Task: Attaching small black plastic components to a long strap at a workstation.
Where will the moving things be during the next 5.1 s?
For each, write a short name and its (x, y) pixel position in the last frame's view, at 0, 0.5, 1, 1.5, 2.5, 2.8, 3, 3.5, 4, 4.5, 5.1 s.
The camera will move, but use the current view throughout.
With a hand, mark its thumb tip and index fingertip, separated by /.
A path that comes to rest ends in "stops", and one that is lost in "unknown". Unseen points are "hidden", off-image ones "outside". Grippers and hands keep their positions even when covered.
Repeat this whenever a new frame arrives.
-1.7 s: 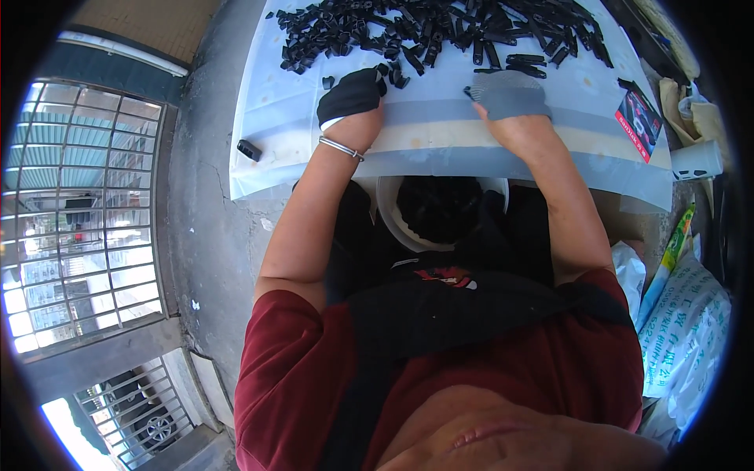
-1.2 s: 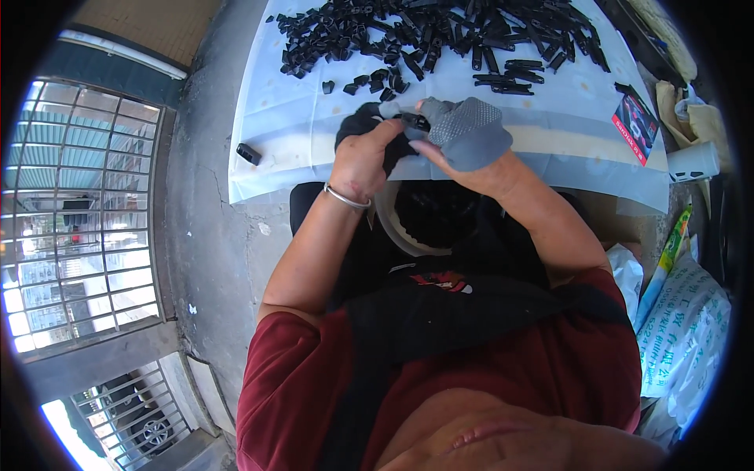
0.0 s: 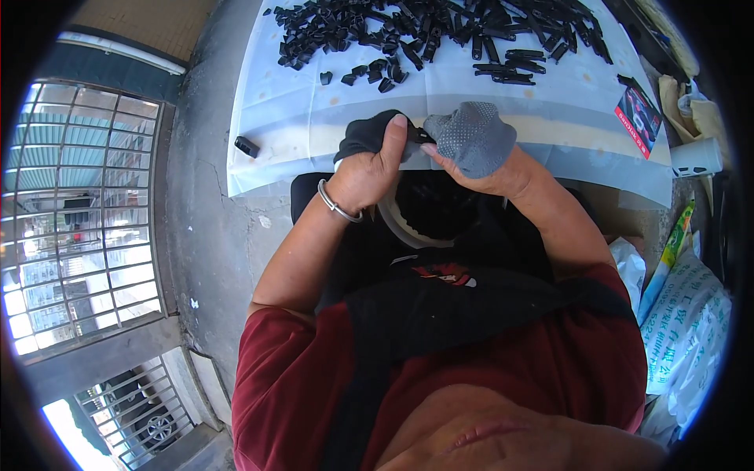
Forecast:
long black plastic clip: (423, 137) (412, 159) hidden hidden hidden hidden hidden hidden hidden hidden hidden
long black plastic clip: (514, 80) (514, 80) hidden hidden (432, 120) (421, 133) (425, 141) hidden hidden hidden hidden
long black plastic clip: (494, 69) (494, 69) (494, 69) (494, 69) (494, 69) (494, 69) (494, 69) (484, 78) (476, 85) (430, 140) (428, 121)
left hand: (401, 117)/(406, 141) (399, 128)/(392, 135) (374, 90)/(372, 80) (373, 102)/(362, 81) (387, 121)/(407, 142) (396, 120)/(407, 143) (404, 128)/(408, 146) (400, 74)/(393, 63) (387, 76)/(377, 69) (417, 134)/(414, 107) (393, 113)/(412, 130)
right hand: (428, 150)/(428, 133) (429, 156)/(434, 136) (487, 82)/(488, 81) (467, 94)/(464, 87) (440, 141)/(439, 120) (436, 149)/(440, 128) (424, 160)/(426, 141) (473, 69)/(477, 50) (482, 97)/(484, 78) (434, 149)/(425, 119) (440, 139)/(443, 118)

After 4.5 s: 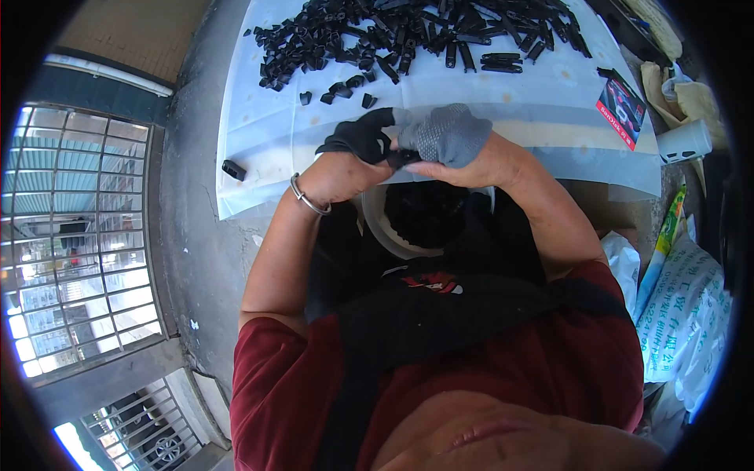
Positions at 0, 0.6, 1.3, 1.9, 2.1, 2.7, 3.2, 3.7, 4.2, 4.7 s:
long black plastic clip: (404, 157) (405, 136) hidden hidden hidden hidden hidden hidden hidden hidden
long black plastic clip: (502, 68) (502, 68) (475, 79) (449, 91) (419, 107) (399, 144) (405, 138) (407, 142) hidden hidden
small black plastic cap: (369, 101) (369, 101) (369, 101) hidden hidden hidden (390, 136) (388, 137) hidden hidden
left hand: (396, 148)/(392, 122) (370, 130)/(391, 145) (364, 118)/(353, 118) (374, 109)/(370, 111) (391, 129)/(391, 120) (393, 130)/(404, 130) (380, 120)/(391, 146) (374, 120)/(388, 146) (368, 130)/(352, 139) (336, 102)/(335, 93)
right hand: (413, 162)/(402, 133) (418, 152)/(421, 130) (461, 94)/(472, 81) (446, 99)/(447, 75) (414, 127)/(413, 103) (406, 152)/(405, 131) (422, 152)/(426, 130) (425, 155)/(428, 132) (407, 157)/(413, 132) (455, 89)/(460, 72)

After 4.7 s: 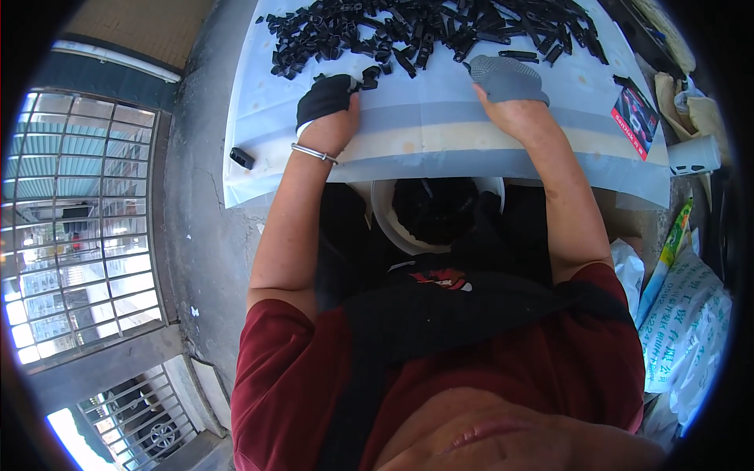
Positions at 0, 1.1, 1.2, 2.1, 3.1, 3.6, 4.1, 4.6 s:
long black plastic clip: hidden (398, 114) (398, 114) (398, 114) (424, 101) (408, 128) (412, 130) hidden
small black plastic cap: hidden (344, 92) (344, 92) (344, 92) (373, 117) (383, 122) (394, 128) hidden
left hand: (350, 93)/(349, 84) (400, 132)/(393, 127) (401, 137)/(397, 134) (382, 125)/(396, 149) (371, 115)/(361, 103) (400, 139)/(403, 132) (381, 116)/(398, 143) (384, 124)/(375, 131)
right hand: (472, 86)/(478, 70) (416, 149)/(403, 121) (417, 151)/(406, 122) (426, 156)/(430, 142) (438, 110)/(430, 95) (406, 148)/(404, 123) (421, 146)/(428, 129) (412, 164)/(416, 145)

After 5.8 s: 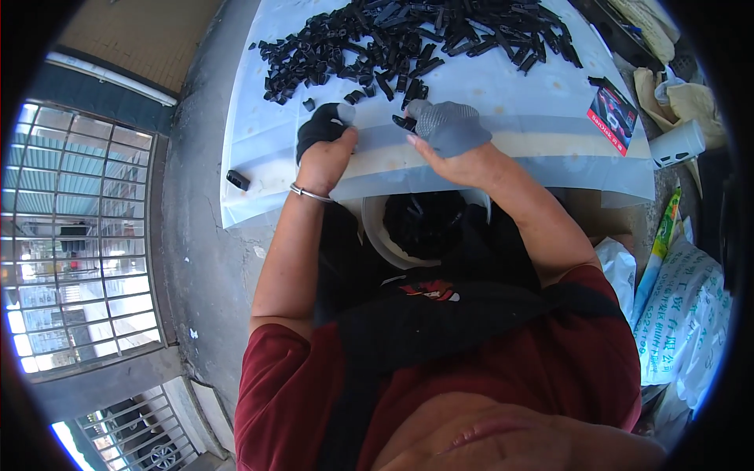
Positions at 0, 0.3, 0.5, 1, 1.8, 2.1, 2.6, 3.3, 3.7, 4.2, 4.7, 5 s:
long black plastic clip: (404, 122) (394, 155) (401, 152) (402, 147) hidden hidden hidden hidden hidden hidden hidden hidden
long black plastic clip: (421, 93) (421, 93) (421, 93) (421, 93) (440, 99) (447, 101) (406, 123) (397, 146) (390, 172) hidden hidden hidden
long black plastic clip: (411, 92) (411, 92) (411, 92) (411, 92) (411, 92) (411, 92) (411, 92) (411, 92) (411, 92) (402, 115) (399, 135) (406, 136)
small black plastic cap: hidden hidden hidden hidden hidden (362, 109) (362, 109) (362, 109) (362, 109) (374, 124) (388, 140) (390, 143)
left hand: (351, 129)/(348, 118) (391, 142)/(392, 132) (395, 146)/(394, 133) (376, 133)/(385, 153) (354, 105)/(347, 100) (346, 107)/(344, 104) (356, 126)/(349, 123) (369, 132)/(386, 156) (375, 147)/(375, 161) (363, 115)/(360, 106) (378, 140)/(389, 153) (378, 142)/(392, 154)
right hand: (414, 135)/(417, 122) (407, 163)/(400, 137) (406, 168)/(400, 139) (417, 161)/(424, 144) (416, 122)/(424, 107) (456, 105)/(460, 91) (417, 137)/(419, 118) (414, 160)/(415, 138) (406, 177)/(406, 161) (432, 111)/(422, 100) (415, 141)/(410, 117) (412, 147)/(405, 120)

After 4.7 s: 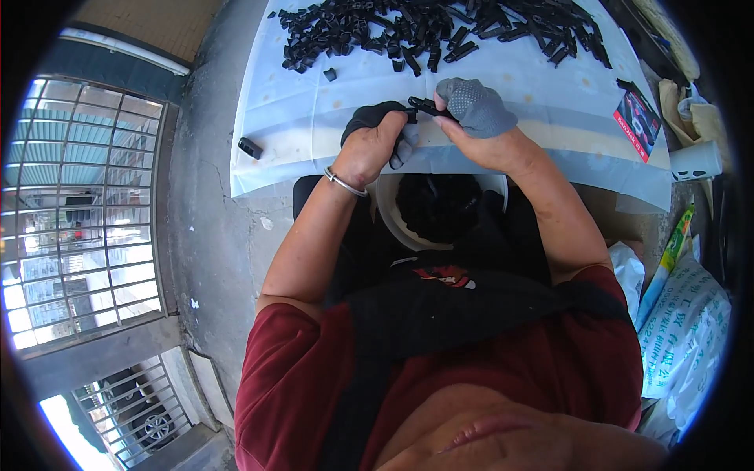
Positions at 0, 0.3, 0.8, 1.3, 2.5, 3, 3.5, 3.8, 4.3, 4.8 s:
long black plastic clip: (430, 108) (438, 109) (425, 114) (421, 122) hidden hidden hidden hidden hidden hidden
long black plastic clip: (461, 52) (461, 52) (461, 52) (461, 52) (455, 67) (417, 125) (421, 110) (417, 121) hidden hidden
long black plastic clip: (434, 58) (434, 58) (434, 58) (434, 58) (434, 58) (434, 58) (434, 58) (434, 58) (434, 58) (433, 78)
left hand: (401, 114)/(411, 129) (401, 116)/(414, 130) (389, 103)/(410, 123) (398, 104)/(408, 131) (353, 65)/(354, 54) (412, 124)/(402, 93) (380, 106)/(407, 121) (390, 108)/(407, 130) (371, 101)/(359, 103) (360, 103)/(353, 89)
right hand: (440, 118)/(436, 93) (436, 124)/(431, 96) (427, 130)/(424, 103) (435, 138)/(442, 122) (473, 75)/(473, 64) (429, 129)/(420, 102) (429, 126)/(429, 107) (430, 139)/(436, 122) (428, 111)/(441, 97) (450, 83)/(441, 68)

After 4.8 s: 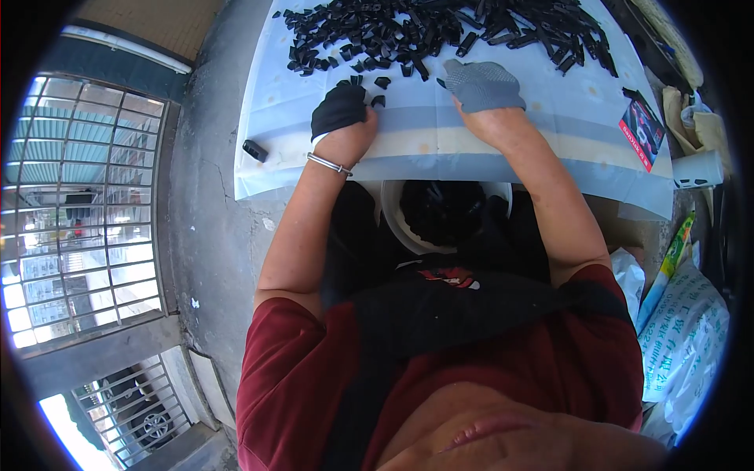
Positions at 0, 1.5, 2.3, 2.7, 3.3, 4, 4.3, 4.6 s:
long black plastic clip: (444, 84) (427, 132) hidden hidden hidden hidden hidden hidden
long black plastic clip: (419, 67) (419, 67) (424, 87) (427, 98) (426, 134) (415, 137) (421, 133) (423, 142)
small black plastic cap: (378, 101) (380, 101) (394, 117) (401, 125) hidden hidden (405, 131) hidden
left hand: (369, 106)/(362, 91) (397, 121)/(417, 136) (382, 102)/(386, 88) (392, 120)/(396, 114) (415, 134)/(421, 117) (400, 121)/(418, 134) (395, 120)/(410, 137) (410, 126)/(412, 144)
right hand: (460, 89)/(452, 73) (440, 149)/(445, 125) (424, 80)/(426, 66) (443, 104)/(435, 80) (427, 154)/(423, 125) (421, 150)/(423, 124) (437, 147)/(443, 126) (427, 159)/(427, 138)

